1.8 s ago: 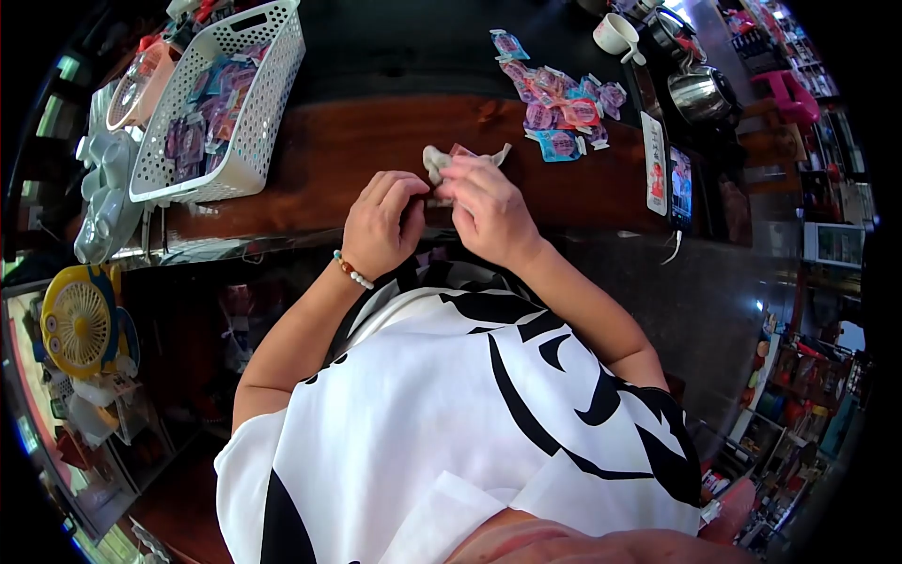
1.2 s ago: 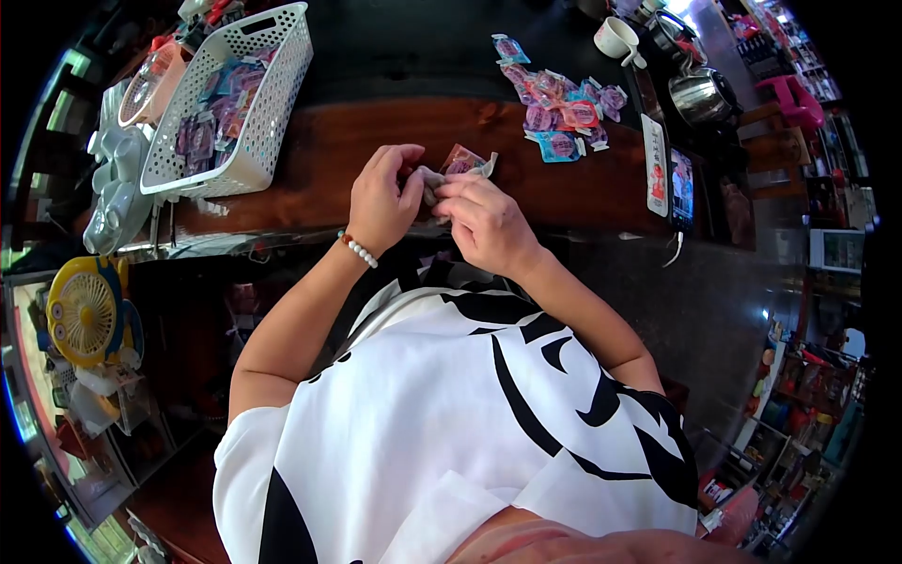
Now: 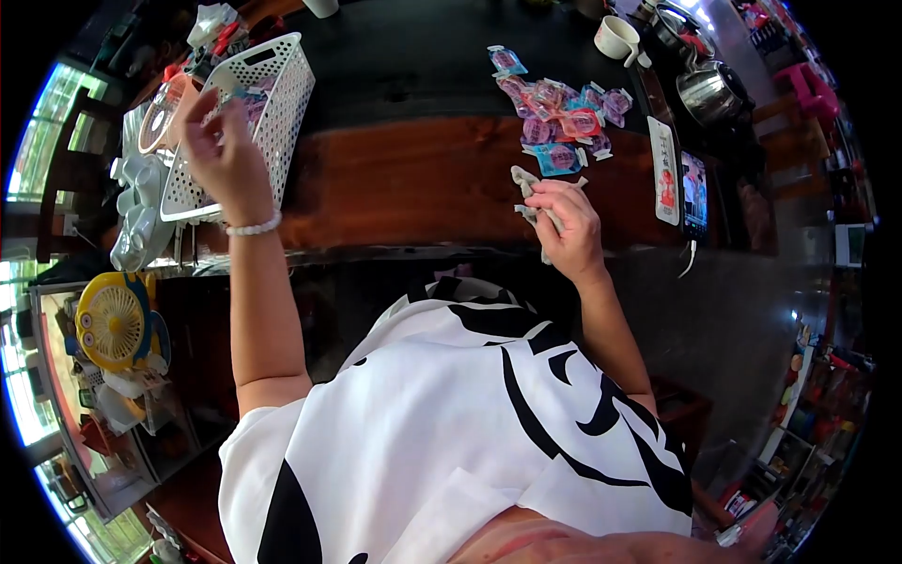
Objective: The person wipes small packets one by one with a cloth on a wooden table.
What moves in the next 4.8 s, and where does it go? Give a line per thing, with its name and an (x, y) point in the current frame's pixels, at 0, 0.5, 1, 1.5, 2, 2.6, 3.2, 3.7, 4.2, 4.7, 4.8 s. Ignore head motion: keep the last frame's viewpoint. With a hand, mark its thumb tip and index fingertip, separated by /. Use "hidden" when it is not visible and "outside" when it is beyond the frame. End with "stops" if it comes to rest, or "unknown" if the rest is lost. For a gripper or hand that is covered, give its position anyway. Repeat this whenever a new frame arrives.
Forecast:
off-white wiping cloth: (536, 202) (554, 216) (553, 215) (554, 210) (432, 166) (441, 166) (464, 160) (475, 177) (519, 187) (536, 192) (534, 193)
blue packet: (558, 158) (558, 158) (554, 149) (451, 176) (426, 179) (428, 181) (439, 180) (440, 179) (453, 178) (466, 177) (460, 190)
left hand: (234, 99)/(219, 93) (550, 166)/(533, 140) (531, 141)/(536, 138) (419, 173)/(425, 168) (414, 210)/(424, 196) (405, 202)/(409, 190) (400, 200)/(414, 184) (419, 179)/(424, 161) (469, 165)/(471, 162) (445, 195)/(450, 192) (438, 218)/(443, 215)
right hand: (540, 211)/(534, 202) (555, 211)/(547, 202) (554, 211)/(546, 202) (555, 197)/(547, 187) (440, 194)/(427, 185) (453, 200)/(437, 189) (473, 180)/(461, 170) (486, 190)/(478, 180) (526, 187)/(521, 180) (542, 178)/(540, 169) (542, 177)/(538, 168)

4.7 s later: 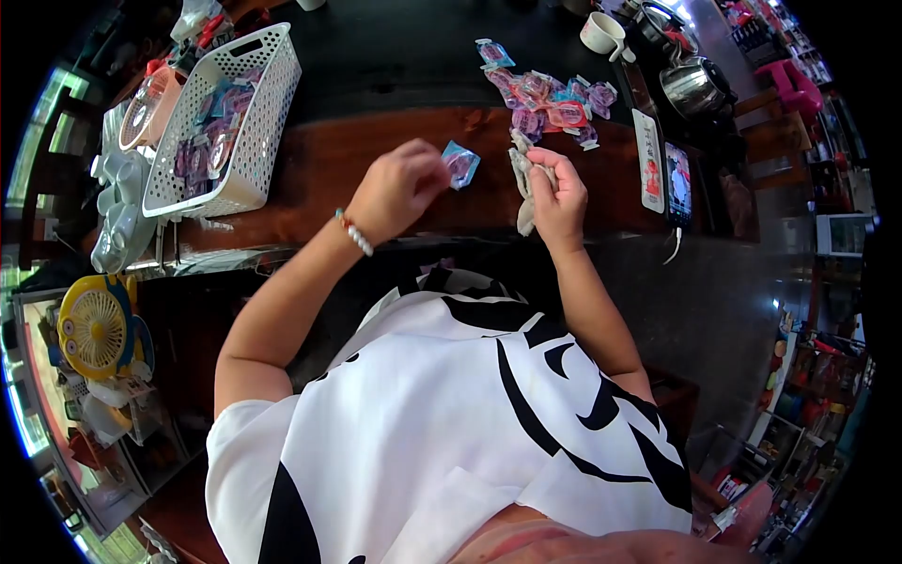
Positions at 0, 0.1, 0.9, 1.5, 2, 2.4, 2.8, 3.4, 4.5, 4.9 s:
off-white wiping cloth: (526, 180) (525, 182) (435, 179) (451, 176) (490, 188) (518, 184) (519, 181) (521, 173) (520, 177) (498, 163)
blue packet: (458, 165) (452, 179) (448, 169) (440, 177) (453, 179) (406, 122) hidden hidden hidden hidden
blue packet: (493, 54) (493, 54) (493, 54) (493, 54) (493, 54) (493, 54) (493, 54) (502, 57) (480, 97) (458, 169)
left hand: (437, 183)/(442, 180) (429, 207)/(434, 204) (425, 221)/(422, 212) (414, 205)/(417, 191) (440, 163)/(434, 148) (395, 107)/(396, 113) (321, 75)/(336, 70) (497, 49)/(493, 36) (469, 84)/(465, 87) (414, 186)/(424, 169)
right hand: (532, 166)/(530, 158) (532, 166)/(528, 157) (450, 216)/(434, 204) (461, 217)/(449, 188) (501, 207)/(492, 193) (524, 201)/(518, 183) (524, 201)/(516, 183) (524, 202)/(519, 182) (524, 199)/(519, 183) (509, 169)/(501, 153)

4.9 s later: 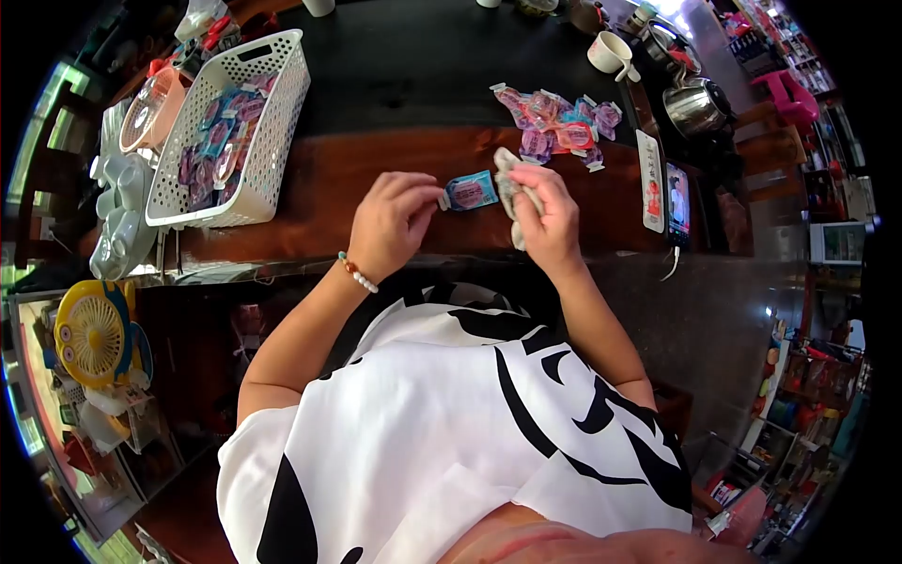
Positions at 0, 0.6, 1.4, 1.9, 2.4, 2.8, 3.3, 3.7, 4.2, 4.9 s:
off-white wiping cloth: (510, 186) (481, 179) (487, 187) (471, 181) (507, 184) (512, 187) (485, 200) (446, 194) (487, 196) (489, 189)
blue packet: (471, 190) (460, 192) (462, 191) (456, 195) (474, 190) (479, 172) (459, 207) (449, 200) (459, 205) (464, 204)
left hand: (427, 205)/(438, 189) (423, 224)/(440, 211) (425, 222)/(441, 210) (430, 214)/(438, 201) (450, 189)/(440, 186) (451, 167)/(447, 166) (437, 236)/(443, 227) (428, 235)/(433, 229) (419, 230)/(430, 219) (427, 226)/(437, 215)
right hand: (521, 192)/(514, 177) (491, 199)/(479, 182) (493, 218)/(482, 198) (479, 208)/(470, 188) (509, 210)/(503, 188) (515, 207)/(512, 190) (489, 211)/(485, 191) (454, 229)/(440, 216) (495, 220)/(484, 203) (490, 214)/(483, 195)

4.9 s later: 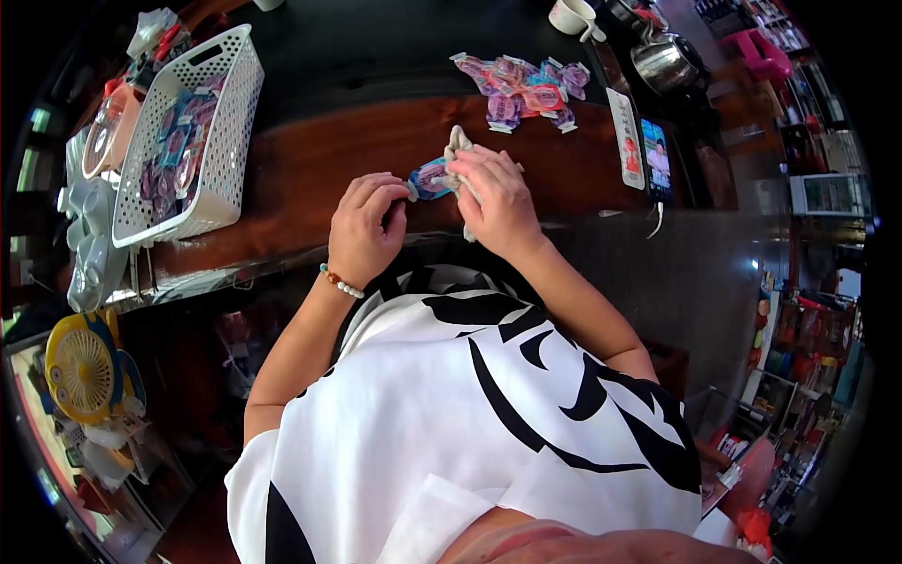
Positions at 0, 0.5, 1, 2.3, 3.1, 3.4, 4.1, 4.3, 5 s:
off-white wiping cloth: (458, 159) (446, 162) (506, 155) (508, 150) (509, 160) (427, 158) (423, 159) (465, 150) (466, 155)
orange-pink packet: (471, 69) (471, 69) (471, 69) (478, 71) (448, 163) (446, 164) (439, 167) stops
left hand: (397, 205)/(405, 192) (402, 203)/(406, 190) (426, 190)/(421, 179) (465, 67)/(480, 47) (419, 203)/(435, 178) (415, 215)/(426, 190) (417, 212)/(422, 194) (416, 213)/(423, 195) (421, 195)/(420, 173)
right hand: (462, 186)/(453, 167) (460, 192)/(446, 182) (510, 174)/(502, 160) (513, 175)/(505, 160) (516, 169)/(508, 158) (444, 183)/(429, 167) (439, 186)/(423, 170) (470, 174)/(456, 153) (472, 180)/(461, 159)

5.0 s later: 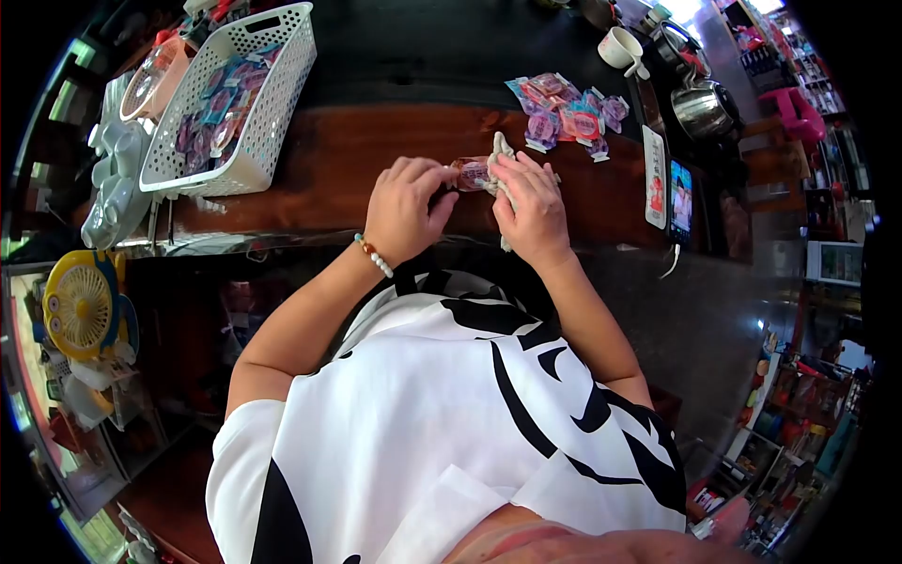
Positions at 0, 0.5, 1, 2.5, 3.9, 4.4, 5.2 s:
off-white wiping cloth: (500, 166) (514, 166) (531, 185) (462, 167) (537, 182) stops
purple packet: (543, 128) (543, 128) (543, 128) (543, 128) (543, 128) (546, 126) (471, 172)
left hand: (451, 197)/(454, 176) (458, 167)/(452, 161) (450, 216)/(461, 209) (431, 195)/(442, 185) (386, 75)/(394, 69) (541, 133)/(536, 108) (456, 152)/(474, 142)
right hand: (502, 192)/(495, 169) (516, 193)/(510, 174) (536, 184)/(535, 167) (477, 199)/(464, 185) (536, 196)/(532, 181) stops

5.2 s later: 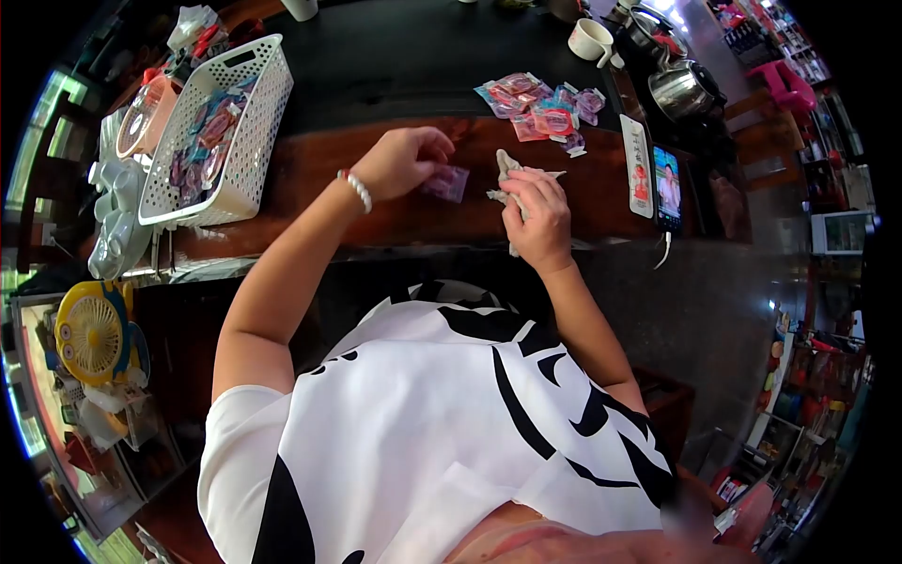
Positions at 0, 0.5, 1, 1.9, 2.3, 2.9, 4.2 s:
off-white wiping cloth: (509, 180) (420, 168) (456, 185) (478, 182) (480, 181) (487, 193) (440, 199)
purple packet: (445, 182) (437, 183) (427, 185) (438, 187) (444, 172) (416, 217) (413, 216)
left hand: (429, 163)/(447, 152) (394, 207)/(409, 196) (394, 208)/(407, 198) (413, 177)/(406, 170) (414, 172)/(412, 167) (383, 236)/(401, 230) (391, 225)/(389, 210)
right hand: (512, 198)/(506, 184) (431, 196)/(419, 178) (468, 213)/(455, 200) (484, 204)/(479, 195) (487, 203)/(481, 193) (490, 193)/(484, 182) (453, 219)/(441, 208)

